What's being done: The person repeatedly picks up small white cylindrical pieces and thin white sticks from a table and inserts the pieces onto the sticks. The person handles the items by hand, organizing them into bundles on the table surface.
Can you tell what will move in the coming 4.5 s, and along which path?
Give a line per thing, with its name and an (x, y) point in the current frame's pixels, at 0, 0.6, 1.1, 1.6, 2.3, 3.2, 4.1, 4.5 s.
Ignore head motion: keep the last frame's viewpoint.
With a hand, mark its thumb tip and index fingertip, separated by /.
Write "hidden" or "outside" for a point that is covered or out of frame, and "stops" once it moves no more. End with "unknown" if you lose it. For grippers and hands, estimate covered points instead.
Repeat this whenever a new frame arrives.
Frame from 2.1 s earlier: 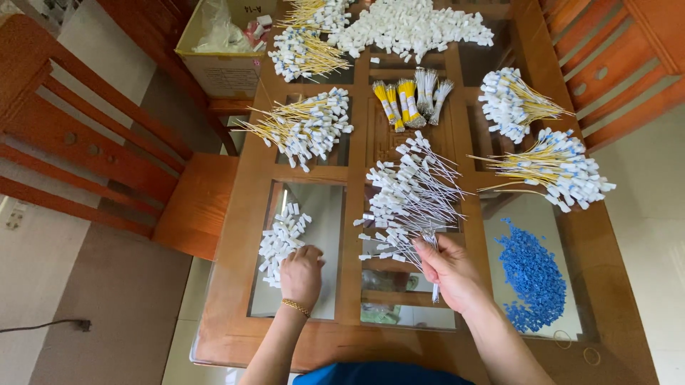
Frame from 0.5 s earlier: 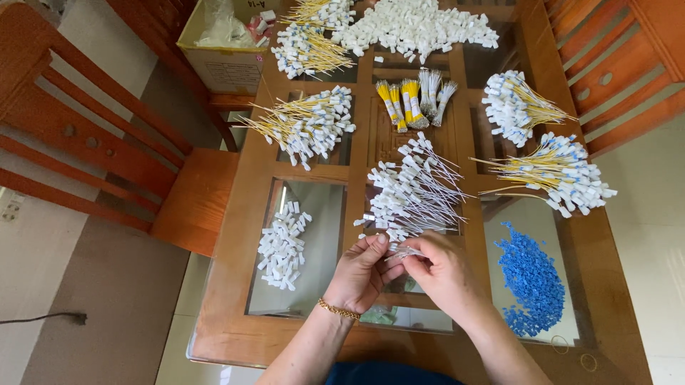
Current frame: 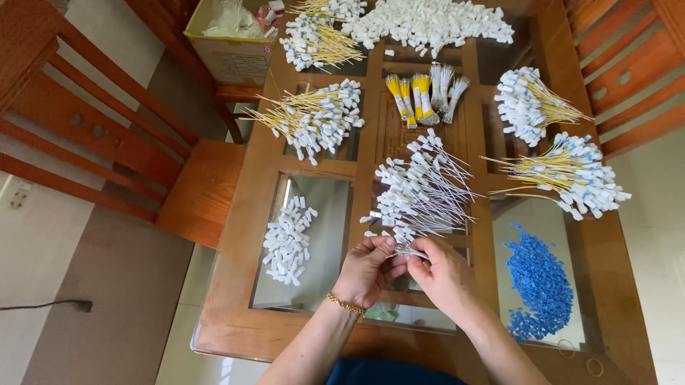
bunch of thin white sticks: (412, 252) (418, 253) (439, 234) (427, 243) (433, 242) (431, 241) (415, 248) (445, 237)
left hand: (387, 243)/(387, 243) (364, 234)/(350, 223) (319, 218)/(320, 217) (402, 235)/(401, 232) (401, 238)/(404, 234) (390, 234)/(398, 222) (378, 245)/(382, 238) (305, 221)/(303, 216)
right hand: (414, 261)/(416, 249) (411, 256)/(411, 255) (434, 238)/(431, 231) (409, 244)/(410, 243) (408, 242)/(408, 241) (415, 246)/(417, 250) (410, 248)/(408, 252) (437, 241)/(434, 227)

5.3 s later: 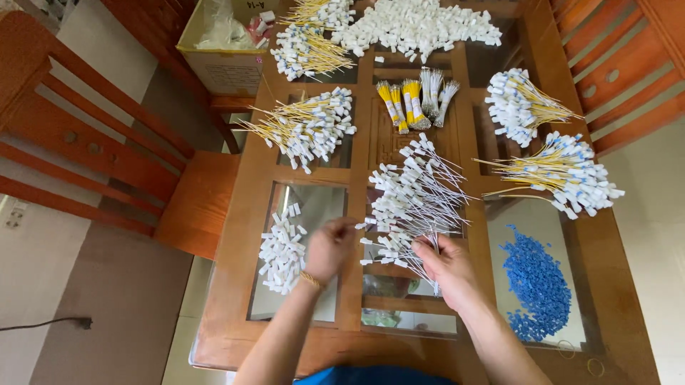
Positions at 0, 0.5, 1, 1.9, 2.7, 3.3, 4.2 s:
bunch of thin white sticks: (435, 251) (424, 250) (424, 251) (431, 248) (420, 252) (415, 252) (415, 250)
left hand: (351, 235)/(355, 226) (396, 251)/(400, 251) (396, 255)/(398, 257) (381, 236)/(391, 240) (379, 235)/(386, 243) (383, 238)/(385, 242) (389, 242)/(388, 245)
right hand: (412, 248)/(414, 243) (407, 251)/(407, 256) (405, 254)/(404, 251) (415, 253)/(414, 250) (412, 260)/(408, 255) stops

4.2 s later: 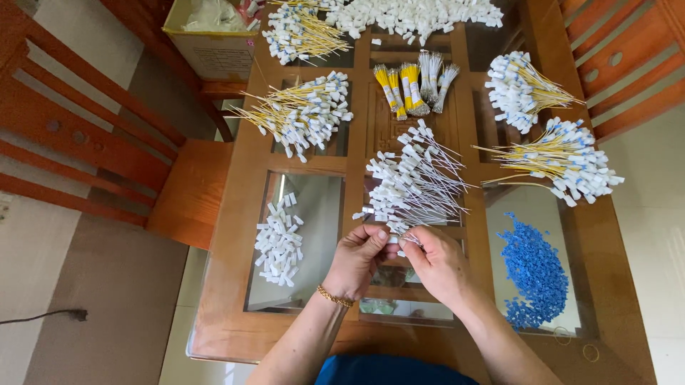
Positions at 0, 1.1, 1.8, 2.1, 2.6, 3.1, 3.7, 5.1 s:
bunch of thin white sticks: (411, 240) (445, 238) (418, 242) (419, 241) (427, 240) (425, 241) (422, 244) (418, 243)
left hand: (385, 231)/(384, 234) (299, 227)/(300, 230) (395, 238)/(396, 232) (392, 238)/(395, 235) (386, 232)/(392, 226) (379, 228)/(382, 226) (385, 230)/(382, 232) (387, 230)/(382, 233)
right hand: (404, 243)/(404, 249) (440, 243)/(432, 225) (413, 243)/(409, 253) (413, 239)/(412, 261) (413, 246)/(410, 243) (413, 245)/(416, 248) (413, 247)/(412, 248) (411, 246)/(409, 245)

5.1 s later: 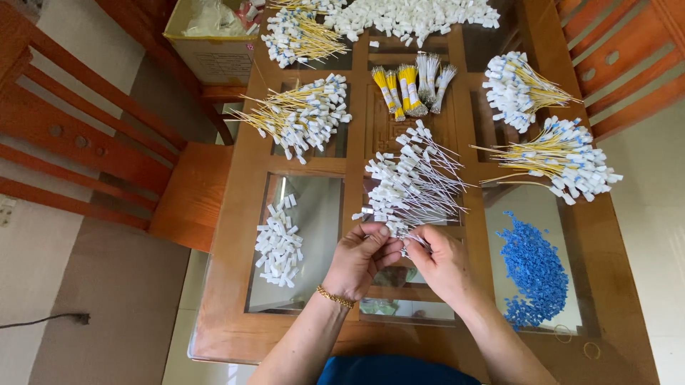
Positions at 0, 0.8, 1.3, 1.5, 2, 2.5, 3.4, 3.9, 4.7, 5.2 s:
bunch of thin white sticks: (415, 240) (472, 213) (430, 235) (427, 235) (417, 239) (423, 236) (431, 236) (422, 239) stops
left hand: (385, 227)/(380, 231) (356, 236)/(348, 223) (303, 206)/(301, 205) (338, 217)/(335, 211) (389, 232)/(393, 230) (391, 236)/(398, 236) (382, 229)/(388, 224) (375, 226)/(382, 216) (380, 228)/(389, 219) (381, 230)/(387, 222)
right hand: (409, 242)/(407, 242) (463, 224)/(457, 216) (424, 234)/(420, 228) (412, 234)/(412, 236) (405, 242)/(405, 246) (405, 241)/(403, 240) (408, 242)/(409, 233) (407, 244)/(408, 239) (415, 246)/(410, 241) (416, 244)/(408, 241)

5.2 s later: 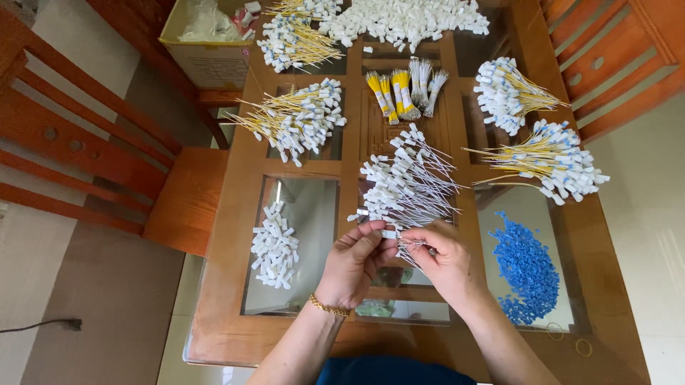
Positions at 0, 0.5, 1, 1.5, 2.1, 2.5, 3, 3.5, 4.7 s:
bunch of thin white sticks: (412, 243) (412, 243) (409, 243) (465, 229) (423, 243) (419, 243) (427, 242) (434, 241) (425, 249)
left hand: (376, 233)/(382, 225) (380, 235)/(384, 229) (379, 240)/(381, 235) (308, 220)/(306, 208) (302, 231)/(302, 224) (378, 238)/(375, 227) (395, 239)/(398, 237) (395, 239)/(397, 237) (379, 231)/(380, 228)
right hand: (410, 246)/(403, 243) (413, 244)/(409, 240) (414, 246)/(406, 240) (457, 237)/(457, 236) (419, 241)/(414, 239) (403, 243)/(402, 238) (406, 246)/(403, 239) (410, 241)/(411, 236) (410, 253)/(412, 249)

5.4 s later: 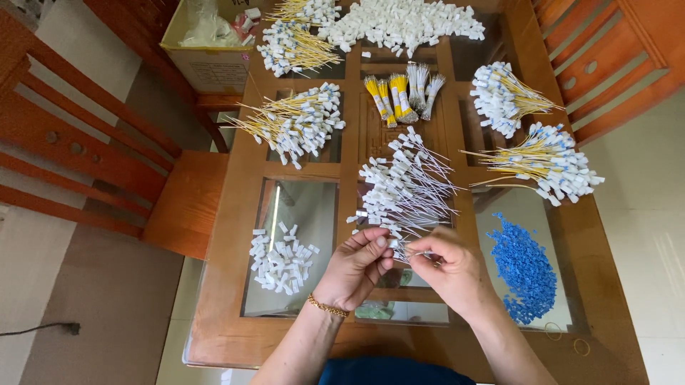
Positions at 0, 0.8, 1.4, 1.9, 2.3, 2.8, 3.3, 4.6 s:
bunch of thin white sticks: (420, 253) (410, 256) (411, 249) (411, 250) (402, 253) (459, 227) (435, 238) (414, 247)
left hand: (381, 238)/(386, 231) (378, 243)/(382, 234) (377, 243)/(380, 239) (379, 238)/(380, 239) (384, 242)/(382, 243) (341, 255)/(342, 248) (324, 249)/(323, 243) (381, 241)/(385, 235)
right hand: (410, 257)/(405, 253) (412, 259)/(404, 249) (408, 257)/(408, 247) (405, 251)/(405, 251) (400, 256)/(399, 253) (442, 228)/(443, 213) (421, 236)/(416, 234) (405, 250)/(404, 247)

